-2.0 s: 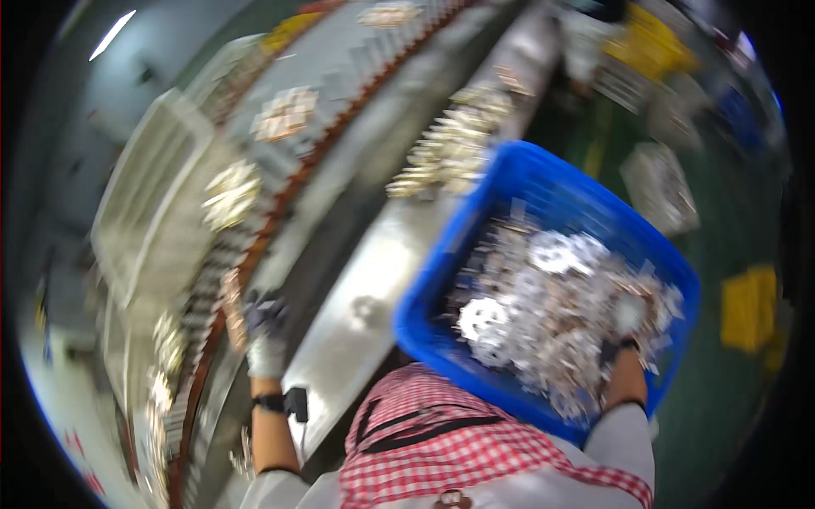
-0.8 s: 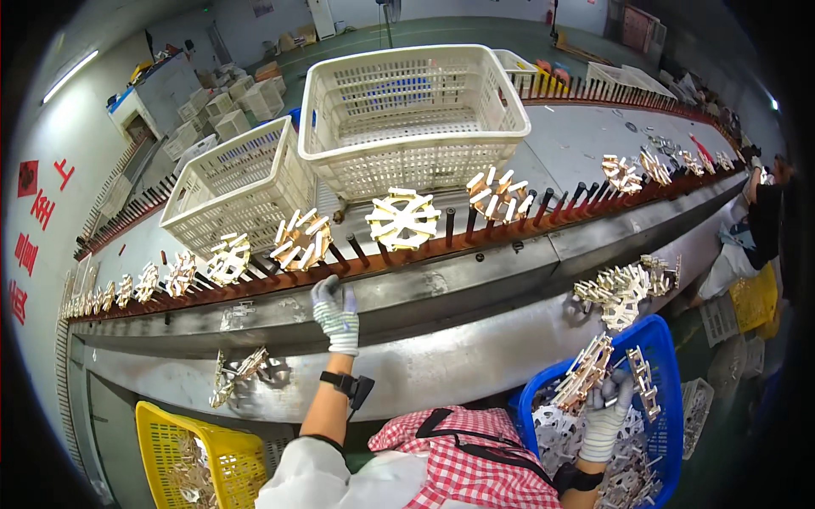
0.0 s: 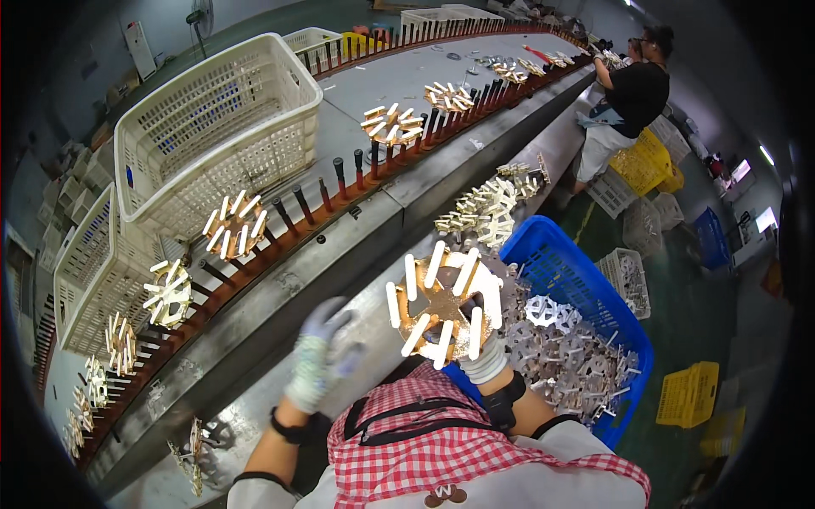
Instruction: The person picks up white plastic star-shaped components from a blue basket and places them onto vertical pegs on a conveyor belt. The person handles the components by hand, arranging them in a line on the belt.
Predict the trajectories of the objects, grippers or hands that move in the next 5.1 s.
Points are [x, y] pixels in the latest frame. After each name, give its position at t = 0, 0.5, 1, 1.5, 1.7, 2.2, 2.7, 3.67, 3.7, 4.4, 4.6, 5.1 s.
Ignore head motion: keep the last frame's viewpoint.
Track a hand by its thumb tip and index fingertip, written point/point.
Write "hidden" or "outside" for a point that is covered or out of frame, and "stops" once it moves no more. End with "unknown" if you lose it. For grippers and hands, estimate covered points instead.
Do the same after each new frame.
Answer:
copper-tinted star component with white prongs: [439, 305] [460, 265] [495, 238] [304, 196] [287, 205] [253, 214] [328, 164] stops
copper-tinted star component with white prongs: [484, 286] [530, 256] [518, 227] [576, 171] [571, 175] [576, 157] [578, 137] [557, 138] [554, 136] [407, 112] [409, 121] [422, 109]
left hand: [357, 349]/[351, 313] [453, 287]/[440, 254] [475, 254]/[474, 244] [323, 219]/[309, 208] [302, 215]/[289, 209] [276, 228]/[264, 228] [407, 168]/[396, 159] [560, 139]/[550, 124] [560, 134]/[549, 122] [438, 118]/[430, 112] [447, 121]/[436, 119] [463, 78]/[455, 76]
right hand: [429, 331]/[434, 298] [508, 259]/[488, 254] [530, 228]/[496, 226] [577, 204]/[554, 189] [579, 205]/[555, 193] [581, 185]/[558, 178] [578, 163]/[555, 158] [559, 138]/[541, 137] [558, 139]/[541, 135] [584, 144]/[579, 142] [583, 143]/[578, 142] [587, 131]/[581, 131]

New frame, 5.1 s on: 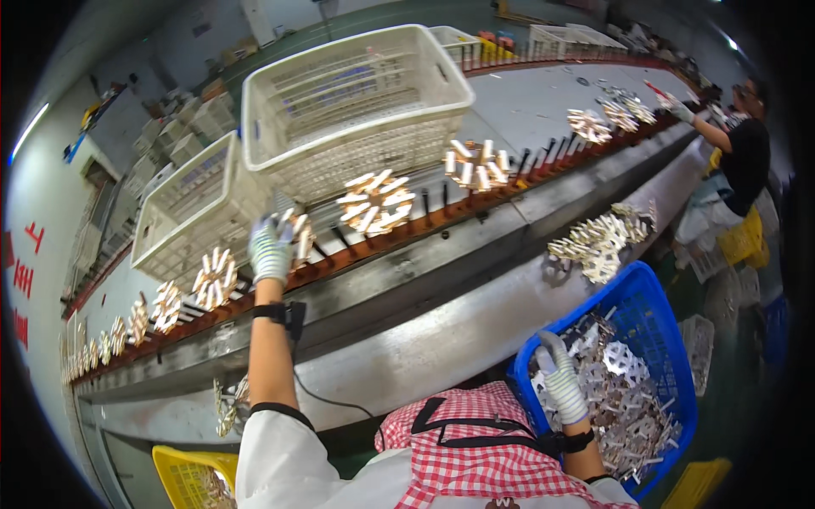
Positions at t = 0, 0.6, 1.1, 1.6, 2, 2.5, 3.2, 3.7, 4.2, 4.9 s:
copper-tinted star component with white prongs: [293, 238] [131, 256] stops
copper-tinted star component with white prongs: hidden hidden hidden [622, 373] [623, 376] [635, 346] [334, 167] [289, 197] [244, 192] [201, 207]
copper-tinted star component with white prongs: hidden hidden hidden [668, 381] [664, 391] [682, 386] [631, 238] [584, 218] [571, 225] [532, 223]
copper-tinted star component with white prongs: hidden hidden hidden hidden hidden hidden [656, 285] [630, 256] [624, 253] [602, 250]
left hand: [286, 225]/[276, 223] [261, 226]/[249, 214] [612, 336]/[617, 327] [615, 392]/[615, 384] [617, 387]/[614, 385] [635, 347]/[635, 346] [347, 209]/[337, 195] [307, 217]/[293, 208] [277, 205]/[262, 207] [257, 217]/[252, 211]
right hand: [543, 353]/[546, 337] [591, 359]/[592, 352] [624, 370]/[631, 369] [649, 400]/[649, 399] [643, 424]/[643, 425] [641, 410]/[644, 414] [640, 274]/[630, 276] [610, 249]/[600, 251] [605, 247]/[596, 249] [573, 247]/[562, 241]

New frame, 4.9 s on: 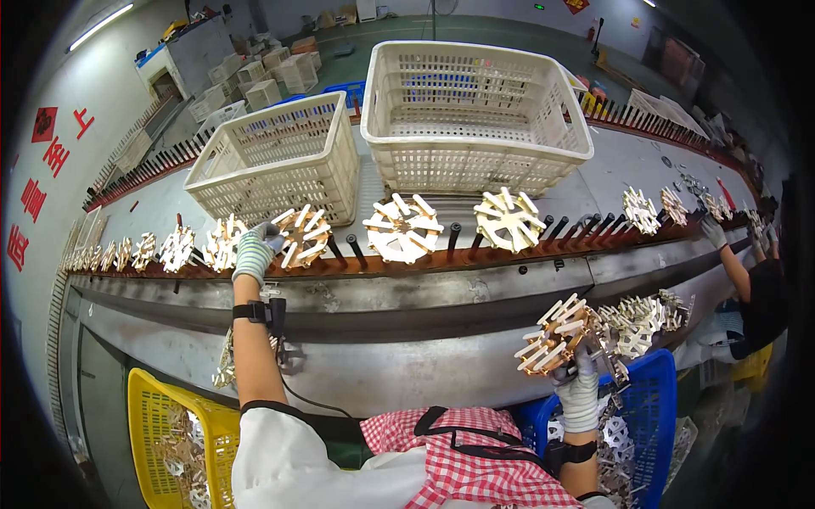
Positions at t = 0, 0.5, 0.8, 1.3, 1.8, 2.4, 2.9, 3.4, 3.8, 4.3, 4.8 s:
copper-tinted star component with white prongs: [555, 335] [575, 317] [565, 340] [513, 215] [513, 207] [547, 207] [547, 207] [547, 207] [547, 207] hidden hidden
copper-tinted star component with white prongs: [610, 356] [599, 352] [548, 327] [619, 351] [645, 348] [651, 335] [653, 330] [636, 204] [615, 201] [335, 168] [335, 168]
left hand: [280, 239]/[276, 232] [333, 260]/[326, 242] [503, 376]/[518, 351] [491, 244]/[494, 225] [488, 212]/[481, 189] [527, 264]/[512, 248] [647, 344]/[653, 325] [634, 222]/[634, 213] [619, 222]/[614, 215] [654, 293]/[644, 284] [694, 330]/[695, 321]
right hand: [584, 349]/[575, 338] [574, 346]/[551, 319] [526, 361]/[523, 330] [601, 346]/[585, 344] [628, 346]/[616, 345] [640, 341]/[636, 332] [647, 350]/[648, 338] [694, 393]/[689, 391] [692, 414]/[686, 415] [680, 460]/[678, 464] [687, 480]/[685, 482]

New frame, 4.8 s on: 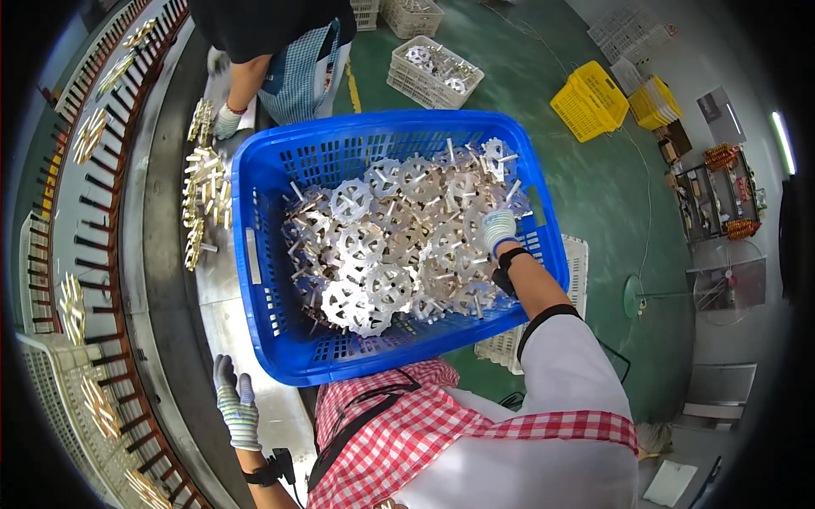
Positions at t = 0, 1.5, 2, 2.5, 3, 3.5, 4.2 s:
copper-tinted star component with white prongs: hidden hidden hidden [290, 470] [262, 499] [163, 489] outside
copper-tinted star component with white prongs: hidden [511, 172] [529, 158] [372, 441] [351, 495] [363, 464] [318, 504]
copper-tinted star component with white prongs: hidden hidden hidden [314, 411] [292, 476] [308, 457] [269, 476]
left hand: [243, 377]/[226, 358] [305, 404]/[289, 390] [319, 403]/[304, 387] [301, 465]/[257, 428] [276, 463]/[256, 471] [172, 475]/[167, 477] outside
right hand: [491, 226]/[492, 222] [482, 187]/[486, 170] [466, 180]/[469, 162] [332, 386]/[298, 392] [324, 476]/[307, 483] [304, 456]/[292, 464] [333, 492]/[307, 489]

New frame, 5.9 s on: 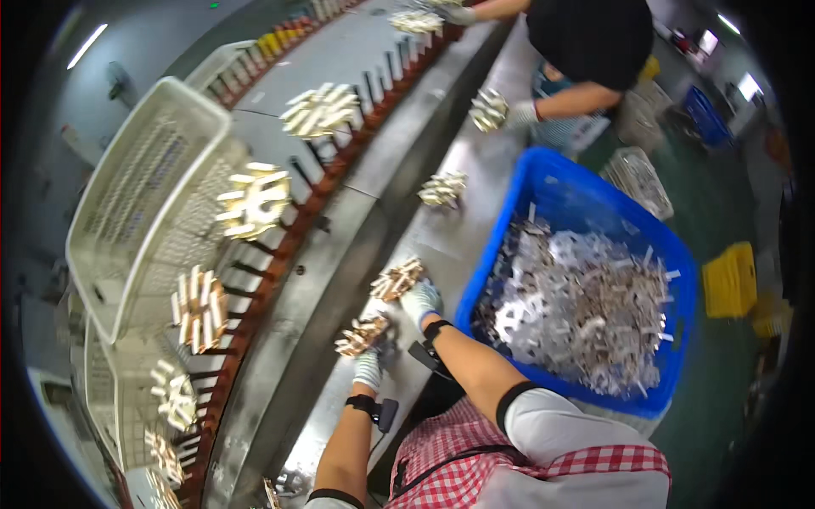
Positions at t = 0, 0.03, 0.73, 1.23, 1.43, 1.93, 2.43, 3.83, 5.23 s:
copper-tinted star component with white prongs: [362, 335] [360, 334] [373, 288] stops
copper-tinted star component with white prongs: [397, 279] [397, 279] [413, 248] stops
copper-tinted star component with white prongs: hidden hidden [520, 319] [520, 319] [520, 319] [523, 318] [545, 329] [345, 315] [103, 406]
copper-tinted star component with white prongs: hidden hidden hidden [566, 326] [574, 320] [662, 307] [639, 364] [670, 312] [408, 374]
left hand: [374, 335]/[378, 330] [373, 334]/[377, 330] [385, 342]/[383, 342] [462, 311]/[460, 314] [509, 292]/[509, 295] [556, 341]/[557, 332] [558, 332]/[556, 329] [361, 325]/[349, 297] [131, 384]/[121, 383]
right hand: [401, 285]/[412, 280] [401, 285]/[413, 280] [568, 309]/[574, 298] [567, 331]/[567, 327] [576, 325]/[575, 324] [652, 320]/[645, 317] [651, 373]/[643, 370] [637, 315]/[636, 313] [470, 263]/[446, 274]

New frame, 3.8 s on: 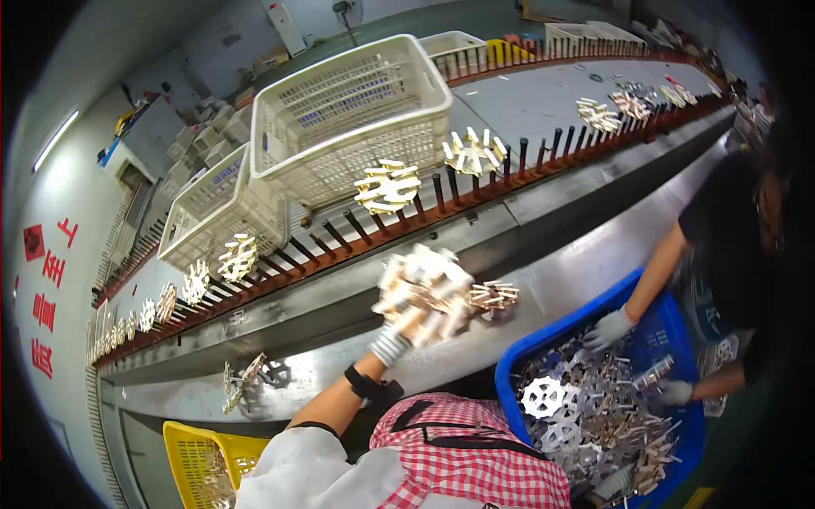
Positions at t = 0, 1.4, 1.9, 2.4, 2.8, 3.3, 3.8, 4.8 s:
copper-tinted star component with white prongs: [424, 294] [217, 264] [231, 261] stops
copper-tinted star component with white prongs: [653, 461] [430, 339] [465, 303] [492, 255] [426, 166] [428, 171] [433, 158] [438, 148]
copper-tinted star component with white prongs: hidden [478, 263] [512, 228] [554, 204] [615, 186] [635, 175] [655, 162] [661, 130]
left hand: [429, 306]/[432, 291] [246, 269]/[237, 263] [398, 304]/[391, 275] [507, 293]/[502, 259] [435, 191]/[429, 187] [436, 190]/[429, 186] [451, 166]/[437, 160] [421, 171]/[412, 170]
right hand: [625, 447]/[626, 446] [488, 291]/[474, 289] [509, 266]/[487, 262] [562, 230]/[552, 233] [622, 212]/[615, 219] [656, 198]/[645, 199] [675, 181]/[661, 179] [680, 143]/[671, 146]

